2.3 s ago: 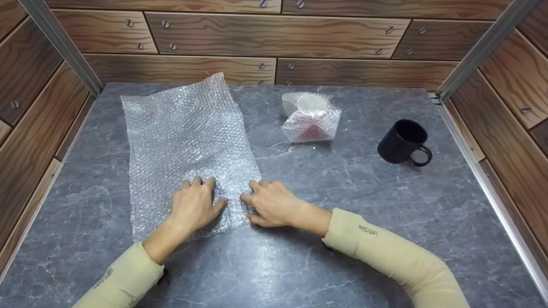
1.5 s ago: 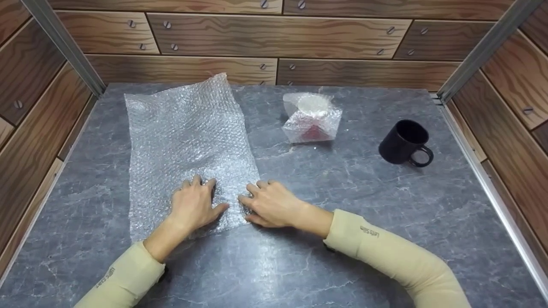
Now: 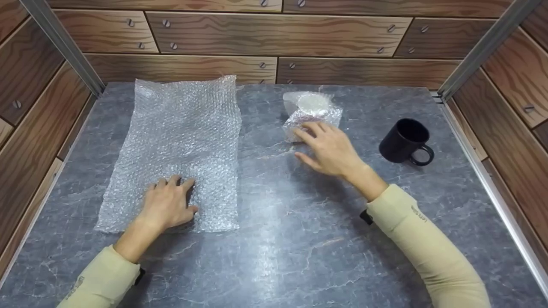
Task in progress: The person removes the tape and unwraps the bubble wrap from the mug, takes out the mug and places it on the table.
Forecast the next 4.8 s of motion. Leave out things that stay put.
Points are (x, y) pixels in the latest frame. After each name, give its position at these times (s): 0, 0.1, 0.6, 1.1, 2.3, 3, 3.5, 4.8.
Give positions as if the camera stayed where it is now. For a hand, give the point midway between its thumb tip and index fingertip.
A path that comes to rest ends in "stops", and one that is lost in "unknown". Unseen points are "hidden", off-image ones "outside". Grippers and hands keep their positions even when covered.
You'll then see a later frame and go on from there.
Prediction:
large flat bubble wrap sheet: (178, 152) (179, 153) (181, 153) (183, 153) (189, 154) stops
red mug with white interior: (313, 116) (313, 116) (313, 116) (313, 116) (336, 109) (336, 110) (335, 111) (334, 121)
small folded bubble wrap: (311, 117) (311, 117) (311, 117) (311, 117) (335, 110) (335, 111) (334, 112) (333, 123)
left hand: (208, 195) (208, 195) (206, 195) (206, 195) (207, 194) (205, 193) (227, 184) (299, 156)
right hand: (301, 146) (305, 143) (320, 124) (338, 116) (351, 112) (351, 114) (351, 116) (352, 128)

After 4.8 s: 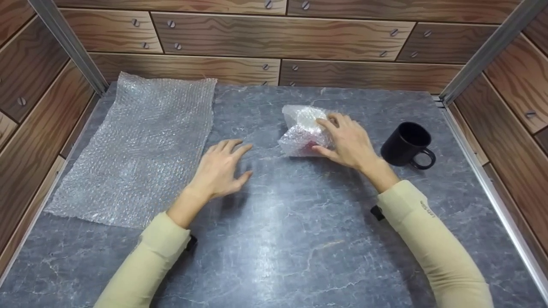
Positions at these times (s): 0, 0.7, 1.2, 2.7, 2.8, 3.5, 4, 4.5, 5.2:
red mug with white interior: (309, 131) (305, 138) (302, 143) (296, 156) stops
small folded bubble wrap: (307, 133) (303, 139) (301, 144) (296, 158) stops
left hand: (261, 162) (285, 150) (297, 149) (299, 165) stops
right hand: (322, 139) (319, 146) (316, 151) (309, 166) (309, 166) (315, 163) (323, 155) (316, 164) (312, 168)

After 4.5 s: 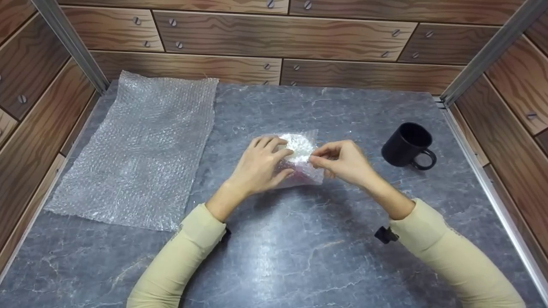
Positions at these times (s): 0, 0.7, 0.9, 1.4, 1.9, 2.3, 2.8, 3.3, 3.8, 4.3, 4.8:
left hand: (301, 166) (301, 166) (301, 166) (301, 166) (300, 165) (296, 165) (295, 176) (299, 177) stops
right hand: (317, 164) (313, 168) (311, 168) (308, 169) stops

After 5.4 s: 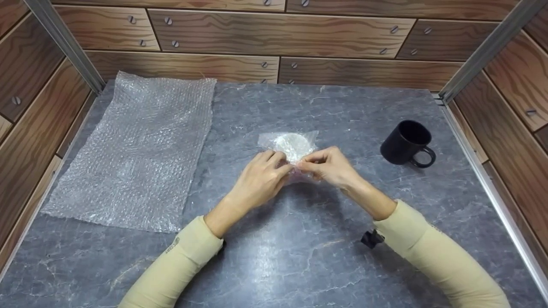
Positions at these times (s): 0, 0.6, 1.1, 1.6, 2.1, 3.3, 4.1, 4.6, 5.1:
small folded bubble wrap: (294, 157) (294, 157) (293, 157) (293, 156) (294, 156) (294, 154) (293, 149) stops
right hand: (305, 170) (305, 167) (308, 162) (309, 158) (309, 154) (307, 135) (305, 117) (302, 110) (301, 106)

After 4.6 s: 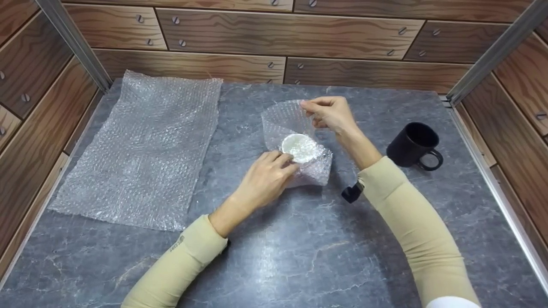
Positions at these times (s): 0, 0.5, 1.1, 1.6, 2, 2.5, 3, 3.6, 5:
left hand: (305, 173) (304, 174) (304, 174) (304, 174) (304, 174) (304, 174) (303, 175) (302, 169) (292, 157)
right hand: (309, 111) (307, 106) (318, 113) (324, 132) (323, 142) (319, 151) stops

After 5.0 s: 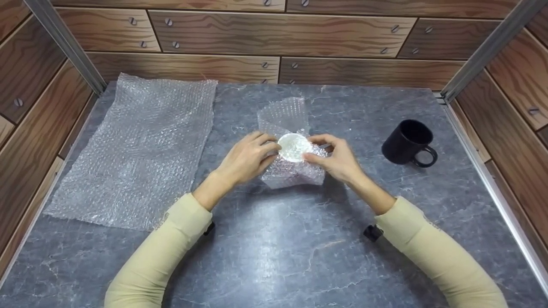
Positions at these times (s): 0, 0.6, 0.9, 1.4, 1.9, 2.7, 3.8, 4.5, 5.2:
right hand: (314, 153) (314, 153) (315, 153) (317, 152) (320, 154) (323, 160) (325, 182) (326, 191) (319, 207)

